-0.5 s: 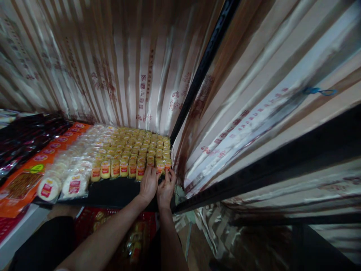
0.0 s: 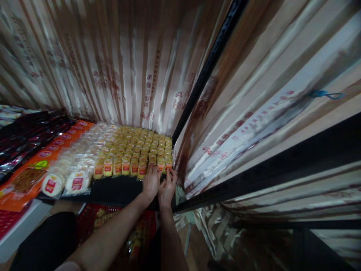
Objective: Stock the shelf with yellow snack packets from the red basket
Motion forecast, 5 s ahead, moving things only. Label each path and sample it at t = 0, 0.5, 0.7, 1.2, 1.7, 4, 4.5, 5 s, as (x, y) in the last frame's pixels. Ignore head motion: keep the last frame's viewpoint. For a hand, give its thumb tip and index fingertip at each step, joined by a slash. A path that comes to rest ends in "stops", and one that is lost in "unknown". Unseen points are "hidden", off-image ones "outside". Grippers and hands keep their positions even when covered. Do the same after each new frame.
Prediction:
left hand: (158, 172)/(158, 172) (157, 175)/(159, 174) (152, 180)/(155, 174) (151, 179)/(153, 169) (143, 180)/(146, 169) unknown

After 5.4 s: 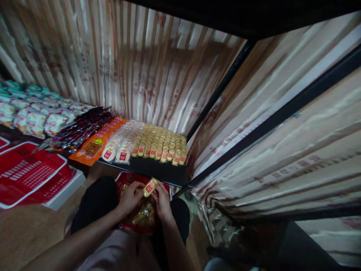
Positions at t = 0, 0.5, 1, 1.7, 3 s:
yellow snack packet with red label: (150, 187) (157, 180) (170, 160) stops
left hand: (142, 190)/(146, 188) (155, 182)/(155, 179) (167, 162)/(168, 159) (170, 160)/(169, 156) (167, 167)/(171, 162)
right hand: (156, 184)/(154, 181) (161, 181)/(164, 175) (169, 176)/(169, 166) (172, 171)/(170, 162) (176, 170)/(175, 161)

